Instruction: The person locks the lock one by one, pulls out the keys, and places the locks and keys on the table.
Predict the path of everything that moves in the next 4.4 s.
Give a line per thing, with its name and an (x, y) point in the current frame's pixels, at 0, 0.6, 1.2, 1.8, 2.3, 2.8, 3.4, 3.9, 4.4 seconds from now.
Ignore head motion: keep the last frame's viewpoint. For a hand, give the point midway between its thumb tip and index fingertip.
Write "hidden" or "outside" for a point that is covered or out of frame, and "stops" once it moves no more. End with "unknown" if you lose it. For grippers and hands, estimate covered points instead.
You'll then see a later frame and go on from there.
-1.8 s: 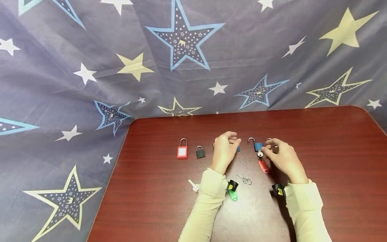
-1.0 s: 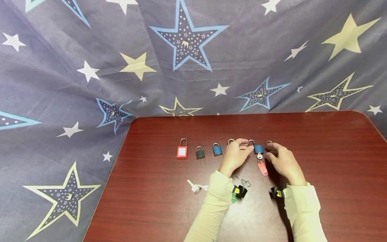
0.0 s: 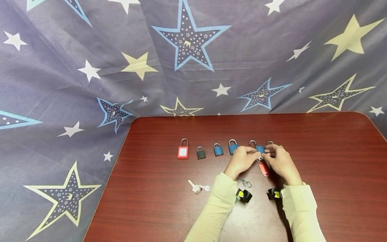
blue padlock: (260, 149) (258, 150) (260, 147) (254, 150) (252, 149) (250, 148) (252, 146) (254, 147) (256, 150)
key with red tag: (263, 166) (263, 168) (261, 165) (257, 166) (255, 165) (250, 164) (254, 163) (257, 163) (262, 163)
left hand: (253, 151) (252, 153) (247, 143) (246, 139) (246, 137) (244, 135) (243, 136) (246, 138) (248, 143)
right hand: (257, 150) (255, 153) (257, 148) (250, 150) (248, 150) (245, 152) (247, 148) (250, 148) (250, 150)

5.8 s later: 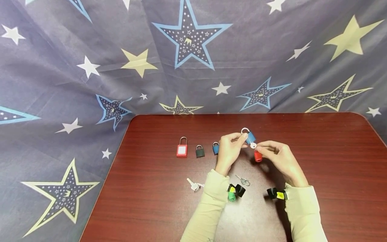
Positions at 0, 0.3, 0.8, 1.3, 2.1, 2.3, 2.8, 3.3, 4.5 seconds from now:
blue padlock: (250, 137) (250, 137) (250, 137) (251, 137) (241, 132) (242, 134) (246, 141) (251, 144) (251, 147)
key with red tag: (257, 153) (256, 156) (258, 156) (258, 157) (265, 165) (266, 170) (266, 177) (265, 179) (264, 181)
left hand: (242, 135) (242, 134) (242, 134) (243, 134) (233, 130) (234, 131) (240, 138) (246, 141) (244, 141)
right hand: (251, 147) (249, 149) (249, 148) (248, 149) (254, 159) (255, 163) (256, 171) (256, 175) (256, 177)

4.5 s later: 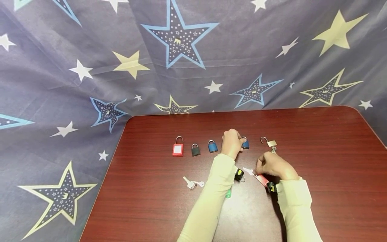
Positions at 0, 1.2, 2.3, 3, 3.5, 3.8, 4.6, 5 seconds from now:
brass padlock: (272, 143) (272, 143) (270, 145) (269, 145) (266, 143) (266, 142) (263, 142) (259, 139)
bunch of small silver keys: (274, 150) (274, 150) (272, 156) (271, 155) (268, 151) (268, 150) (262, 151) (260, 148)
left hand: (239, 138) (253, 136) (262, 144) (259, 142) (254, 137) (255, 136) (261, 138) (256, 135)
right hand: (250, 173) (269, 142) (266, 146) (267, 144) (265, 141) (266, 141) (260, 142) (257, 140)

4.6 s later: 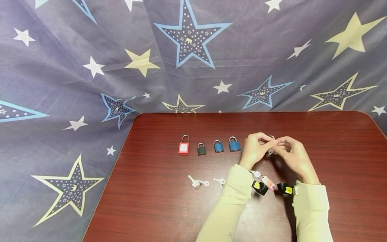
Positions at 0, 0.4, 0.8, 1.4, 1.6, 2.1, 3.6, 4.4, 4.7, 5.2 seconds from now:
brass padlock: (273, 143) (269, 140) (265, 137) (267, 137) (267, 137) (269, 136) (272, 136) (270, 134) stops
bunch of small silver keys: (270, 153) (268, 150) (265, 150) (269, 149) (270, 149) (271, 148) (274, 148) stops
left hand: (268, 140) (263, 136) (259, 128) (258, 128) (258, 127) (261, 127) (265, 128) (260, 130) stops
right hand: (268, 144) (264, 142) (258, 143) (261, 140) (261, 140) (263, 139) (265, 138) (266, 139) stops

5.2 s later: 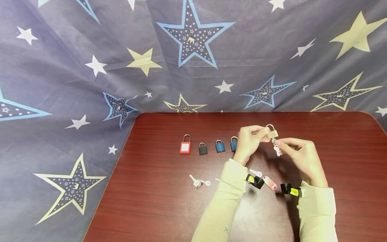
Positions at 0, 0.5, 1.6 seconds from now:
brass padlock: (272, 133) (264, 126) (271, 140)
bunch of small silver keys: (276, 147) (282, 149) (286, 173)
left hand: (263, 129) (254, 121) (265, 136)
right hand: (269, 142) (276, 146) (276, 170)

